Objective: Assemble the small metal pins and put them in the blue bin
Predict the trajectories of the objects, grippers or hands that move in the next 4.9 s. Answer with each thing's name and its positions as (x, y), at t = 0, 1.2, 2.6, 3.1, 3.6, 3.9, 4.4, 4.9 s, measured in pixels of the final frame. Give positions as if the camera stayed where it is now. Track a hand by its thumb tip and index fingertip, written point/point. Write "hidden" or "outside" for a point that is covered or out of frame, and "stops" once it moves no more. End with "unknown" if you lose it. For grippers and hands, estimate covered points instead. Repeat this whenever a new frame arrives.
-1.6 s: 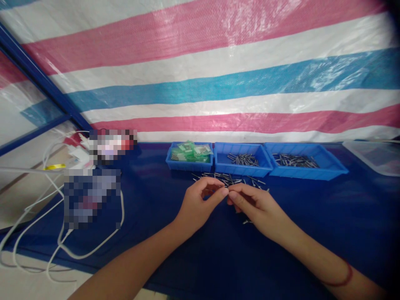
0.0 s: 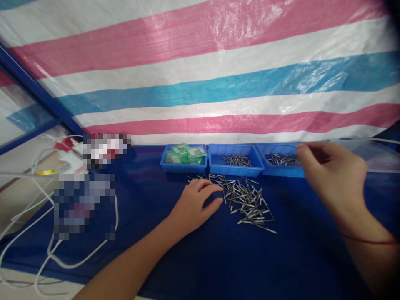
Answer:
left hand: (221, 201)/(224, 191) (216, 198)/(221, 197) (218, 196)/(225, 192) (226, 200)/(229, 202) (224, 199)/(222, 196) (222, 199)/(221, 188) (215, 204)/(216, 198) (212, 194)/(217, 190)
right hand: (298, 149)/(297, 151) (234, 188)/(231, 187) (226, 191)/(226, 192) (226, 197)/(224, 198) (227, 197)/(221, 194) (226, 194)/(223, 198) (299, 145)/(289, 154) (241, 177)/(238, 177)

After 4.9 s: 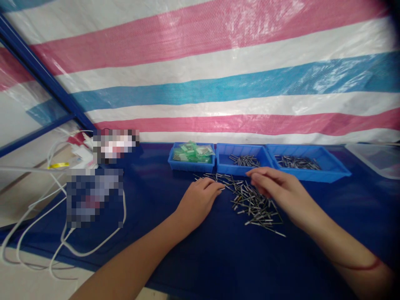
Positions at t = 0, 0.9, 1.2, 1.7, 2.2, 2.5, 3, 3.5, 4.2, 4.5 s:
small metal pin: (221, 189) (229, 192) (229, 192) (230, 190) (233, 189) (245, 182) (287, 158) hidden hidden hidden
small metal pin: hidden hidden hidden hidden hidden hidden hidden (227, 189) (231, 197) (228, 194)
left hand: (220, 193)/(225, 189) (228, 190)/(226, 192) (228, 191)/(227, 189) (227, 190)/(229, 189) (229, 192)/(232, 191) (225, 189)/(226, 185) (215, 198)/(214, 193) (227, 193)/(227, 196) (240, 204)/(238, 204) (236, 199)/(230, 197)
right hand: (252, 177)/(248, 177) (230, 196)/(227, 202) (230, 197)/(228, 205) (230, 196)/(229, 197) (241, 191)/(240, 192) (248, 176)/(245, 188) (294, 158)/(291, 155) (236, 194)/(232, 189) (238, 199)/(229, 195) (240, 198)/(233, 198)

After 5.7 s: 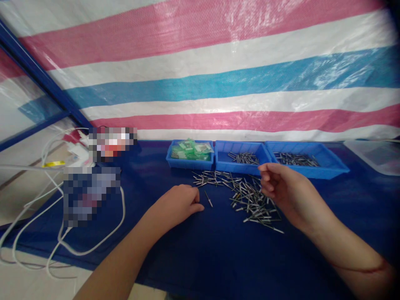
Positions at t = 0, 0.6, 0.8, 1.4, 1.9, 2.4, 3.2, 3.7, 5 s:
small metal pin: (209, 199) (209, 199) (198, 199) (228, 195) (236, 194) (232, 196) hidden hidden hidden
small metal pin: hidden hidden hidden hidden hidden hidden hidden (216, 190) (234, 197)
left hand: (203, 209)/(198, 208) (197, 213)/(192, 211) (193, 207)/(192, 212) (225, 196)/(224, 199) (237, 197)/(234, 201) (238, 201)/(229, 199) (211, 191)/(213, 182) (209, 188)/(209, 191) (239, 203)/(234, 200)
right hand: (266, 165)/(261, 170) (243, 178)/(239, 185) (242, 180)/(237, 187) (229, 197)/(225, 198) (237, 192)/(233, 192) (237, 194)/(232, 196) (311, 145)/(302, 153) (269, 164)/(266, 170) (234, 191)/(232, 194)

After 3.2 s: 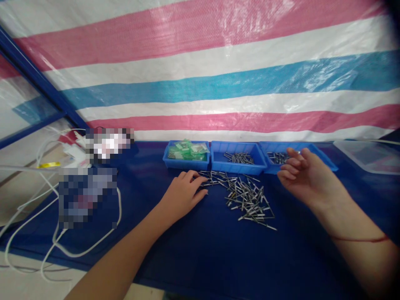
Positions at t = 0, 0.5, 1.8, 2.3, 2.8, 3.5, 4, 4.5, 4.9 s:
small metal pin: hidden (211, 189) (228, 196) (224, 195) (224, 188) hidden hidden hidden hidden
small metal pin: hidden hidden hidden hidden hidden (217, 198) (221, 191) (228, 194) (224, 196)
left hand: (206, 190)/(209, 182) (204, 188)/(205, 191) (233, 201)/(229, 199) (234, 203)/(230, 202) (226, 195)/(222, 189) (211, 200)/(212, 200) (216, 192)/(219, 193) (230, 200)/(227, 201) (231, 202)/(230, 204)
right hand: (300, 145)/(293, 153) (261, 163)/(259, 170) (228, 190)/(226, 192) (228, 195)/(225, 195) (227, 193)/(224, 196) (285, 151)/(283, 158) (225, 197)/(222, 193) (230, 192)/(229, 190) (229, 196)/(225, 194)

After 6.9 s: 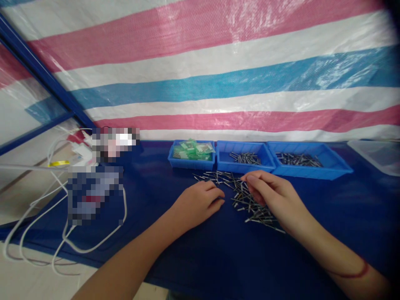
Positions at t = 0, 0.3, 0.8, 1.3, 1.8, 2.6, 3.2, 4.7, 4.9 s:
small metal pin: hidden (214, 196) (226, 191) (230, 194) (225, 191) (283, 158) hidden hidden hidden
left hand: (223, 203)/(223, 199) (212, 195)/(209, 195) (226, 193)/(225, 196) (234, 201)/(234, 202) (231, 196)/(228, 196) (212, 192)/(216, 183) (210, 187)/(216, 184) (239, 199)/(238, 200) (238, 199)/(239, 200)
right hand: (246, 176)/(241, 181) (243, 179)/(239, 187) (232, 194)/(228, 191) (234, 194)/(231, 194) (236, 194)/(230, 195) (296, 153)/(285, 158) (254, 171)/(250, 178) (237, 192)/(236, 195) (237, 194)/(234, 195)

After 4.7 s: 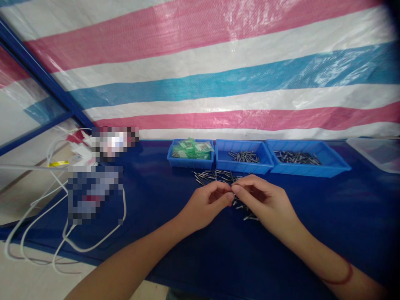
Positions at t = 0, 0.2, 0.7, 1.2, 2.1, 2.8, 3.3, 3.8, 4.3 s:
small metal pin: (233, 193) (230, 193) (223, 186) (240, 170) hidden hidden hidden hidden hidden
left hand: (237, 197)/(236, 198) (236, 197)/(237, 198) (227, 191)/(225, 187) (231, 197)/(227, 182) (215, 190)/(219, 187) (208, 189)/(212, 190) (208, 189)/(206, 189) (222, 190)/(222, 192) (234, 192)/(234, 197)
right hand: (235, 190)/(234, 193) (235, 192)/(232, 193) (235, 192)/(228, 189) (240, 181)/(235, 181) (236, 188)/(231, 191) (232, 193)/(226, 196) (232, 193)/(226, 197) (229, 196)/(224, 186) (233, 190)/(230, 192)

